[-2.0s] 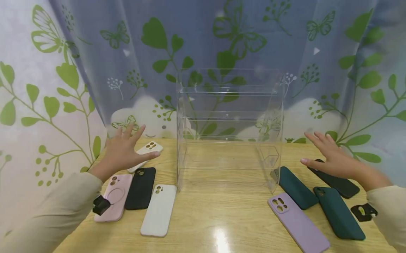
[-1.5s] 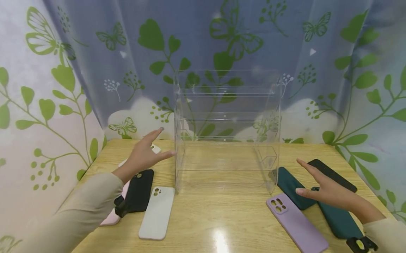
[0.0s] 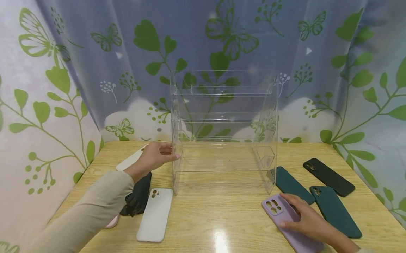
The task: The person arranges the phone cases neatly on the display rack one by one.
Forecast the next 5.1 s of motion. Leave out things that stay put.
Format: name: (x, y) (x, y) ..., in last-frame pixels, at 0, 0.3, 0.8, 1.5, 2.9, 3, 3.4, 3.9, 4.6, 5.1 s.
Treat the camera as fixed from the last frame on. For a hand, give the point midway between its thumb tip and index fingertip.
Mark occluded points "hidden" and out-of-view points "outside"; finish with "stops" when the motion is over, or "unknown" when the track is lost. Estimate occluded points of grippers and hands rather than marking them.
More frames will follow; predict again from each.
lilac phone case: (292, 224) (290, 225) (290, 225) (292, 224) (256, 136) (252, 129) (238, 93) (230, 64) (224, 58) (219, 60)
right hand: (275, 203) (271, 204) (268, 205) (268, 202) (249, 118) (246, 109) (235, 76) (233, 46) (227, 43) (221, 47)

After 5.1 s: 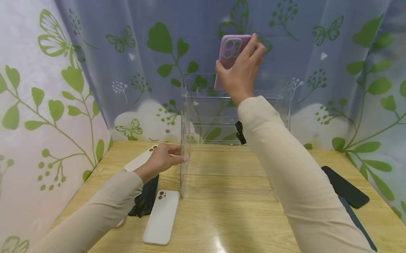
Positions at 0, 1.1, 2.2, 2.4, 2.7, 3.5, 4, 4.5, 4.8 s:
lilac phone case: (232, 63) (225, 68) stops
dark green phone case: (304, 196) (304, 196) (304, 196) (304, 196) (304, 196) (302, 196) (302, 197) (303, 192) (310, 177)
right hand: (234, 50) (223, 67) (268, 72) (285, 95) (305, 139) (288, 184) (288, 186) (290, 180) (297, 165)

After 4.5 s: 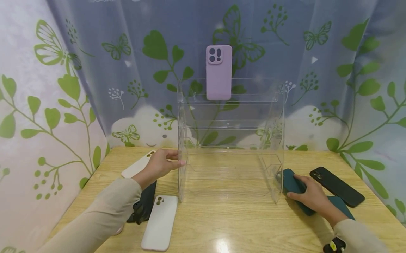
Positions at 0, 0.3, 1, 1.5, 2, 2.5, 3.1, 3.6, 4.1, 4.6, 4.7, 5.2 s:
dark green phone case: (299, 192) (305, 177) (317, 126) (297, 90) (275, 70) (265, 65) (260, 68) (254, 74) (253, 74) stops
right hand: (286, 181) (293, 166) (308, 115) (292, 80) (272, 60) (263, 56) (257, 59) (252, 65) (249, 72) (246, 78) (246, 78) (253, 76)

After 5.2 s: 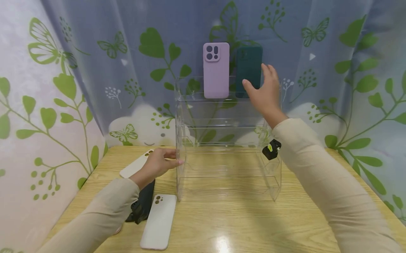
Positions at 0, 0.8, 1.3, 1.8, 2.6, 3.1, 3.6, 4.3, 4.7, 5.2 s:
black phone case: (334, 183) (334, 183) (334, 183) (334, 183) (334, 182) (333, 181) (336, 172) (332, 159) (328, 150) (314, 134)
right hand: (251, 74) (294, 114) (323, 153) (331, 169) (323, 178) (325, 177) (327, 166) (320, 149) (317, 138) (306, 126)

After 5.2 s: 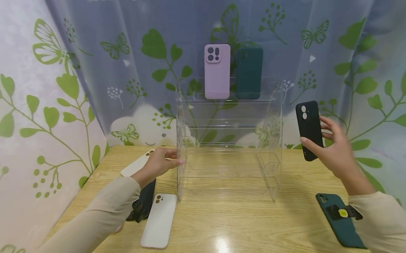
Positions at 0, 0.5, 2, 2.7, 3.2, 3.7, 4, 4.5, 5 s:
black phone case: (310, 131) (280, 122) (230, 99) (222, 96) (218, 100) stops
right hand: (306, 126) (278, 119) (230, 96) (222, 94) (219, 97) (219, 97) (219, 97) (221, 98) (229, 102)

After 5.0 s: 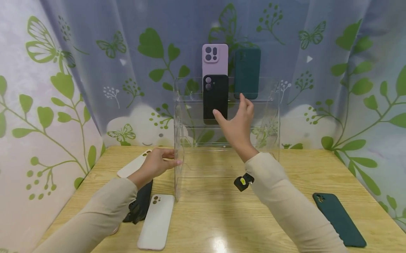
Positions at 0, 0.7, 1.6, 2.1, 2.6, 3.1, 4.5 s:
dark green phone case: (339, 219) (339, 219) (339, 219) (339, 219) (339, 219) (336, 218) (330, 212)
right hand: (227, 102) (257, 122) (306, 169) (326, 190) (328, 197) (325, 201) (316, 198)

